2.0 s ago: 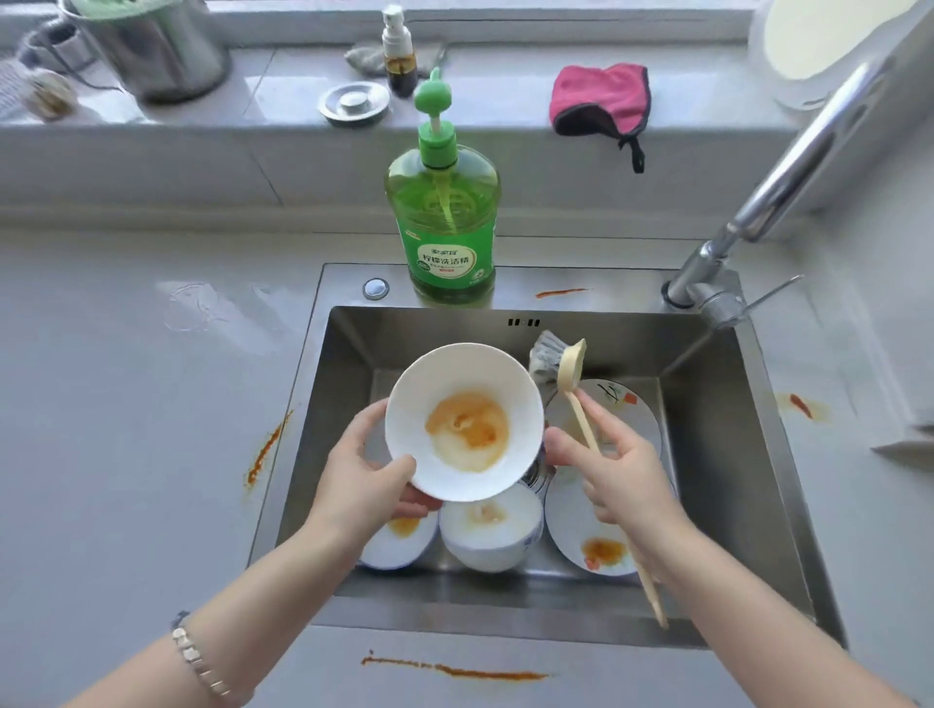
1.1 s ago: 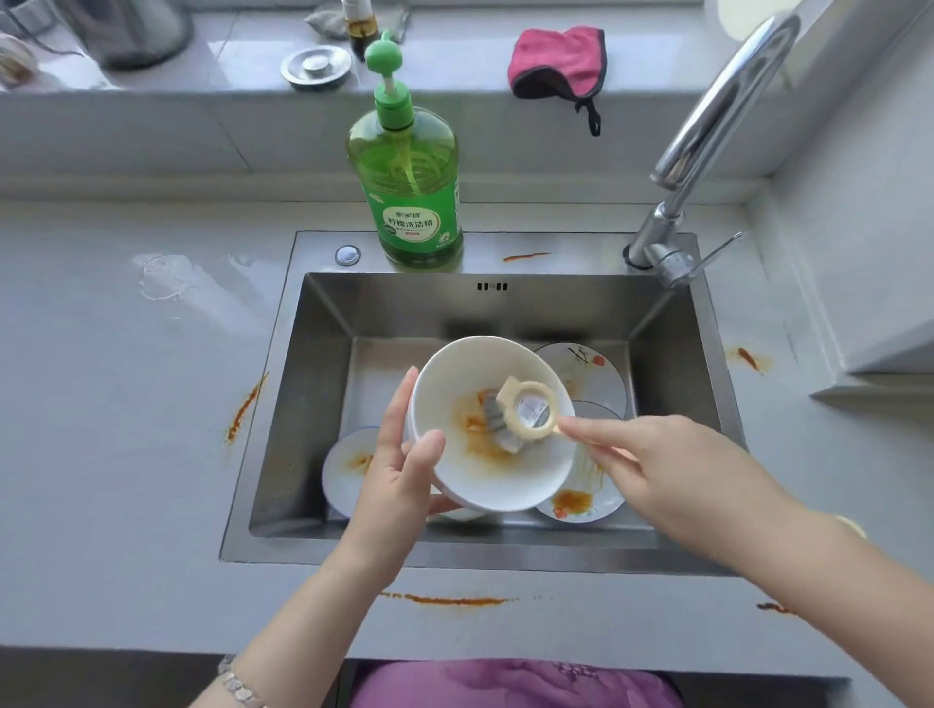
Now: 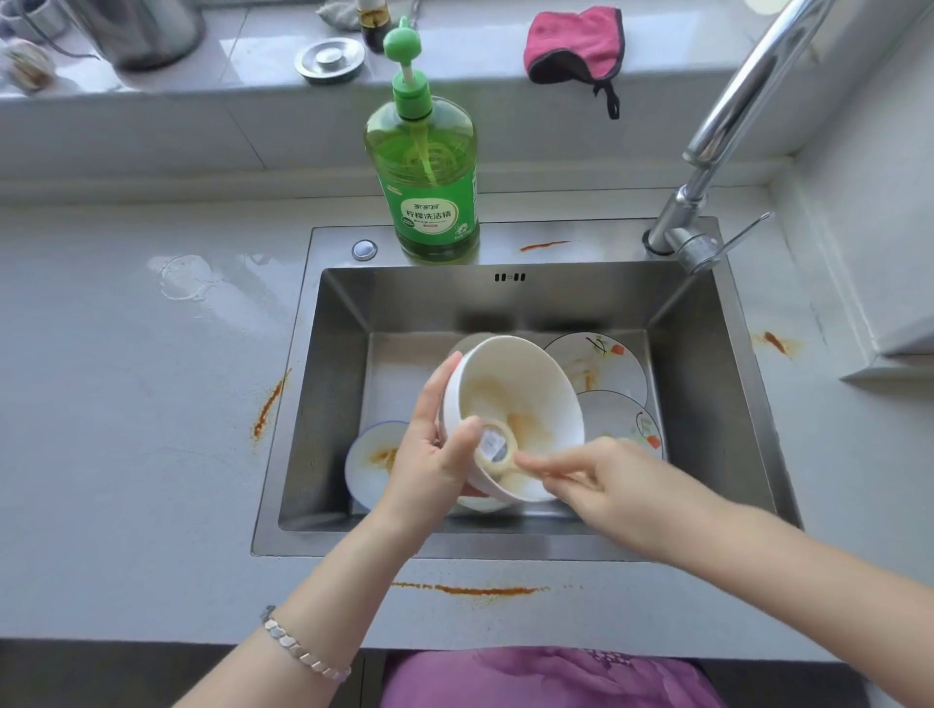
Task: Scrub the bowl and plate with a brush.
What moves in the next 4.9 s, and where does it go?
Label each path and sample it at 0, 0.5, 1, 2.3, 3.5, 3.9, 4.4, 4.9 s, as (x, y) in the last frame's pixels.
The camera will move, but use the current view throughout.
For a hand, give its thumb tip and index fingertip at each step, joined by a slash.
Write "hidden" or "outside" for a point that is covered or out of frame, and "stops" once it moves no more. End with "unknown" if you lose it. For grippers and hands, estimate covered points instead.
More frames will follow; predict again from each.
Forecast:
long-handled dish brush: (495, 445) (520, 446) (519, 436) (572, 363) (513, 486) (517, 478) (523, 448) (525, 452)
white bowl with line drawing: (512, 418) (505, 423) (496, 431) (502, 433) (503, 444) (493, 456) (508, 499) (512, 498)
left hand: (485, 422)/(468, 352) (486, 421)/(463, 361) (467, 432)/(463, 357) (479, 363)/(489, 360) (471, 407)/(489, 367) (467, 411)/(483, 384) (485, 431)/(507, 427) (483, 429)/(488, 458)
right hand: (537, 473)/(500, 459) (559, 466)/(527, 453) (555, 452)/(526, 442) (563, 456)/(577, 385) (569, 488)/(533, 486) (555, 488)/(519, 490) (572, 443)/(524, 442) (581, 443)/(528, 436)

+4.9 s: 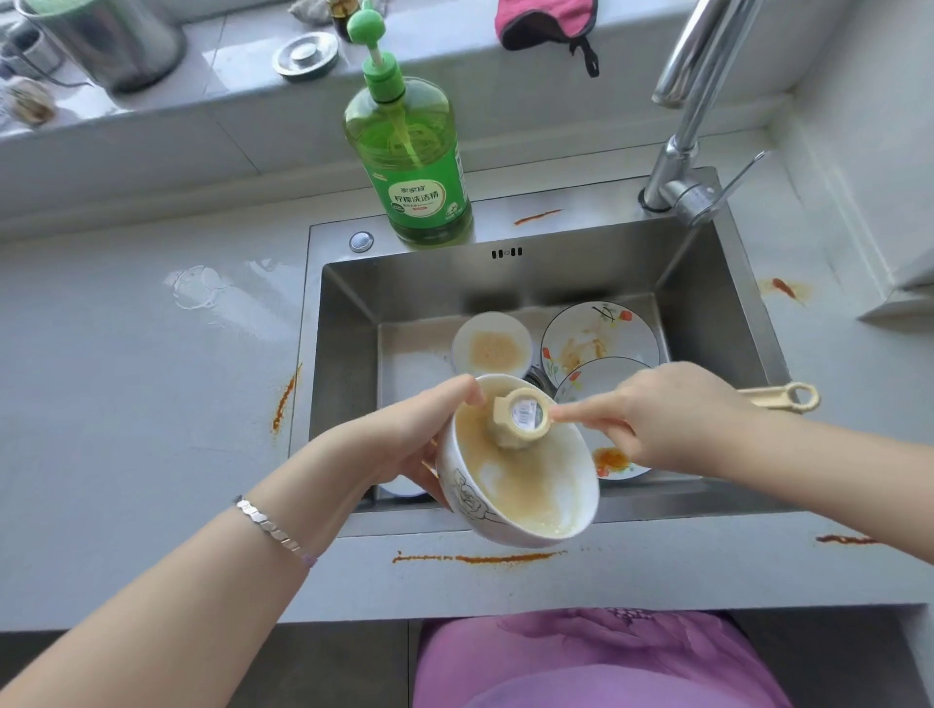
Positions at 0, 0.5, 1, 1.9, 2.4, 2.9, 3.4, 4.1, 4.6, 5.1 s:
long-handled dish brush: (524, 416) (526, 440) (487, 429) (536, 414) (578, 343) (606, 346) (523, 402) (553, 362) (526, 352) (549, 314)
white bowl with line drawing: (517, 463) (496, 448) (512, 480) (485, 438) (511, 411) (537, 403) (506, 411) (494, 413) (484, 416) (484, 369)
left hand: (481, 397)/(492, 427) (458, 395)/(468, 419) (471, 413)/(491, 456) (433, 388)/(459, 410) (448, 402)/(471, 388) (578, 468)/(576, 421) (511, 428)/(517, 407) (484, 442)/(493, 419) (478, 440)/(482, 412) (479, 393)/(473, 369)
right hand: (578, 403)/(526, 400) (578, 428)/(534, 428) (567, 419)/(516, 430) (598, 414)/(556, 407) (586, 391)/(572, 371) (573, 380)/(597, 357) (573, 436)/(541, 414) (599, 393)/(566, 367) (582, 381)/(551, 357) (596, 344)/(566, 331)

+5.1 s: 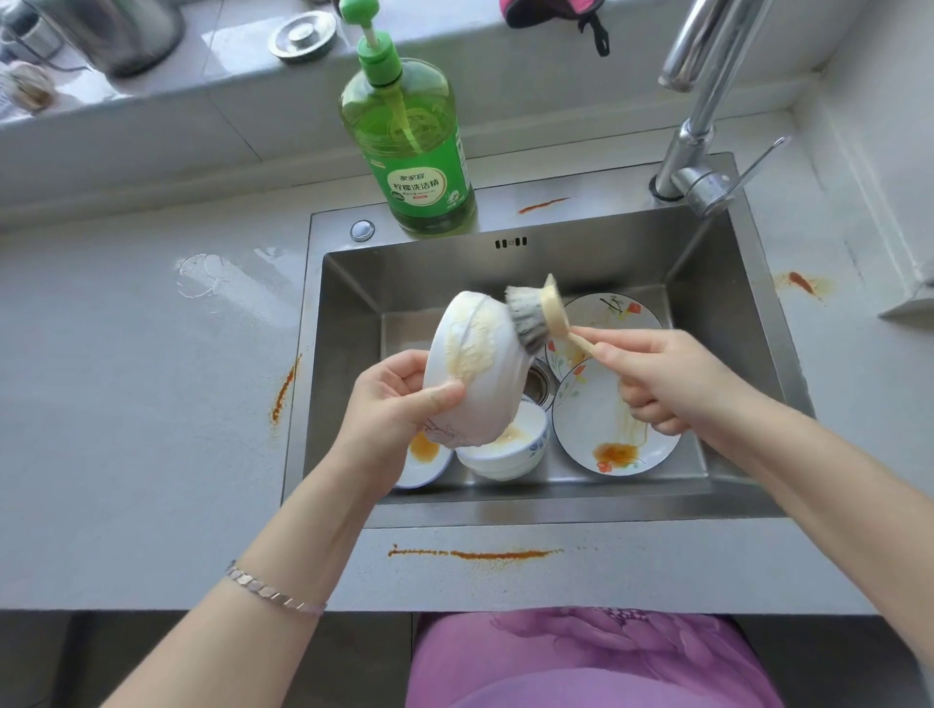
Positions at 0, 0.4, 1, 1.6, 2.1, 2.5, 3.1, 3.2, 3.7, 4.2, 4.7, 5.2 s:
long-handled dish brush: (546, 311) (499, 325) (487, 353) (501, 330) (552, 362) (529, 348) (514, 338) (527, 332) (508, 324) (519, 328) (595, 332) (576, 355)
white bowl with line drawing: (476, 368) (453, 366) (431, 299) (430, 292) (459, 313) (462, 422) (453, 401) (448, 392) (453, 368) (460, 383) (477, 304) (492, 322)
left hand: (470, 393)/(465, 368) (448, 347)/(450, 340) (427, 291)/(428, 283) (434, 294)/(426, 284) (437, 326)/(441, 312) (444, 432)/(454, 410) (446, 416)/(448, 390) (437, 399)/(442, 373) (423, 357)/(434, 344) (435, 372)/(444, 361) (474, 332)/(463, 339) (493, 351)/(490, 359)
right hand: (594, 343)/(563, 329) (533, 368)/(506, 339) (513, 411)/(485, 367) (533, 387)/(517, 343) (570, 409)/(550, 384) (575, 386)/(542, 362) (568, 378)/(541, 343) (573, 372)/(547, 341) (544, 373)/(522, 340) (549, 368)/(527, 342) (623, 364)/(605, 345) (593, 384)/(580, 362)

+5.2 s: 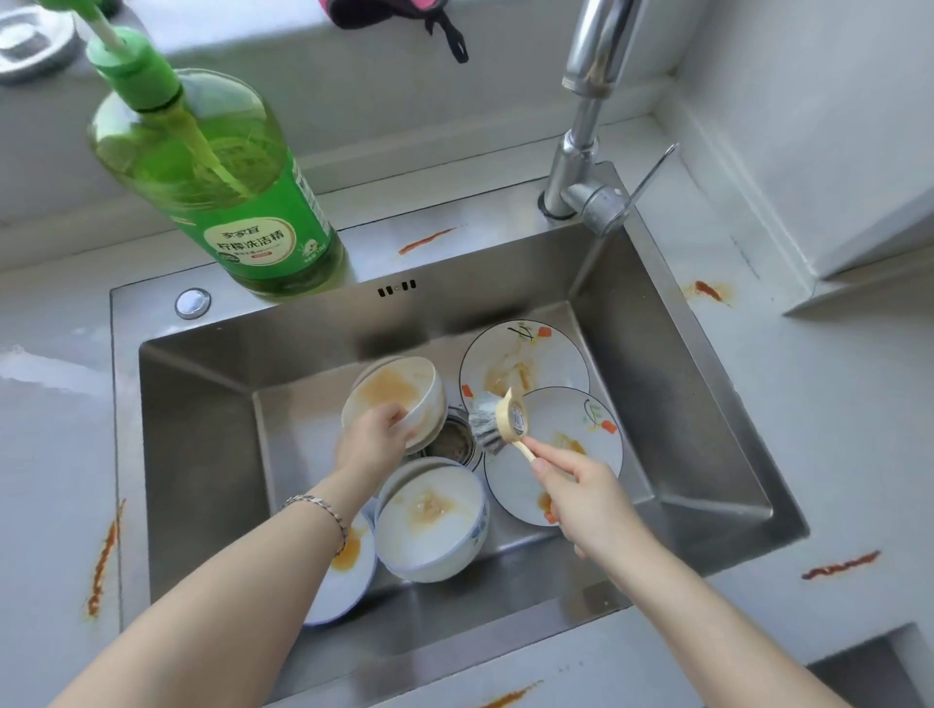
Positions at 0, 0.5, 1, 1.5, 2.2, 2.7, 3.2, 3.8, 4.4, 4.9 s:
long-handled dish brush: (505, 420) (441, 460) (422, 465) (416, 400) (478, 453) (433, 563) (390, 562) (372, 583) (391, 549) (458, 665)
blue-rimmed white bowl: (340, 569) (317, 558) (309, 546) (333, 543) (420, 584) (380, 588) (403, 629) (394, 640) (378, 623) outside
left hand: (402, 420)/(401, 433) (304, 517)/(294, 497) (253, 522)/(275, 504) (261, 508)/(285, 496) (362, 606)/(321, 491) (335, 572)/(291, 498) (359, 598)/(319, 511) (346, 599)/(314, 514) (316, 582)/(302, 503) (335, 599)/(353, 530)
right hand: (532, 454)/(511, 427) (471, 495)/(453, 471) (452, 499)/(438, 472) (422, 490)/(431, 414) (580, 486)/(509, 465) (508, 559)/(451, 544) (463, 575)/(417, 559) (443, 592)/(399, 576) (452, 562)/(406, 550) (509, 631)/(492, 683)

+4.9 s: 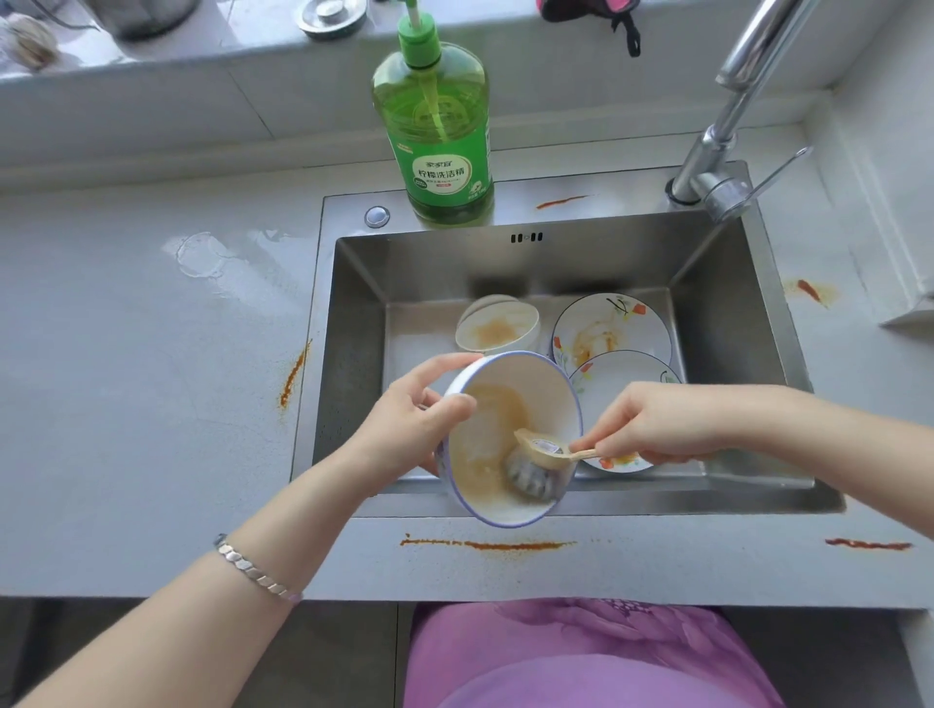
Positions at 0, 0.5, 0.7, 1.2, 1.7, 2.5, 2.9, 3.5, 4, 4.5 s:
long-handled dish brush: (539, 457) (593, 349) (581, 340) (621, 317) (539, 370) (545, 487) (559, 482) (564, 441) (518, 398) (527, 381)
blue-rimmed white bowl: (509, 438) (475, 415) (503, 431) (539, 359) (496, 370) (522, 460) (520, 462) (520, 439) (544, 446) (544, 446)
left hand: (469, 397)/(493, 354) (428, 377)/(452, 360) (462, 380)/(487, 368) (530, 421)/(477, 358) (454, 370)/(440, 312) (478, 413)/(508, 380) (476, 415)/(506, 387) (474, 395)/(495, 374) (487, 405)/(507, 426) (482, 398)/(516, 427)
right hand: (576, 451)/(560, 467) (634, 400)/(617, 356) (583, 420)/(589, 351) (584, 409)/(609, 347) (597, 388)/(560, 370) (590, 482)/(560, 489) (599, 476)/(575, 484) (604, 437)/(575, 439) (591, 410)/(552, 413) (596, 389)/(556, 368)

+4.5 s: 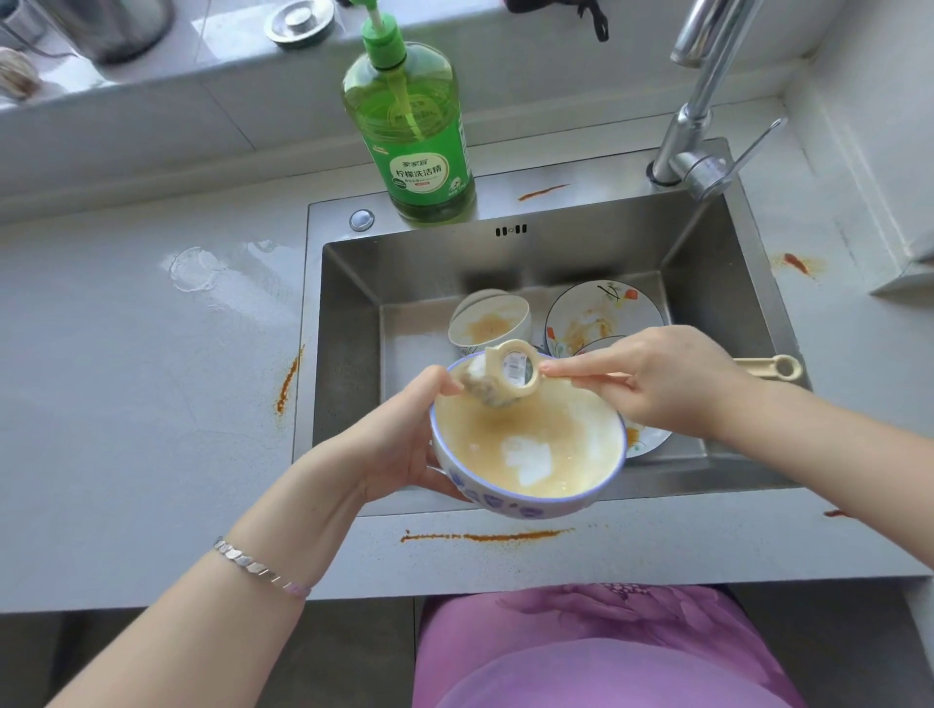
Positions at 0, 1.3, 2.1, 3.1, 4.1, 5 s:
long-handled dish brush: (508, 371) (569, 305) (591, 312) (545, 341) (555, 329) (494, 306)
blue-rimmed white bowl: (528, 434) (498, 375) (526, 376) (492, 389) (477, 368) (455, 353)
left hand: (464, 390)/(500, 417) (438, 379)/(456, 347) (509, 417)/(509, 409) (495, 420)/(488, 390) (462, 419)/(466, 386) (450, 335)/(457, 326)
right hand: (575, 374)/(535, 356) (579, 352)/(558, 330) (591, 347)/(591, 324) (589, 375)/(555, 343) (602, 358)/(570, 339) (533, 346)/(499, 312)

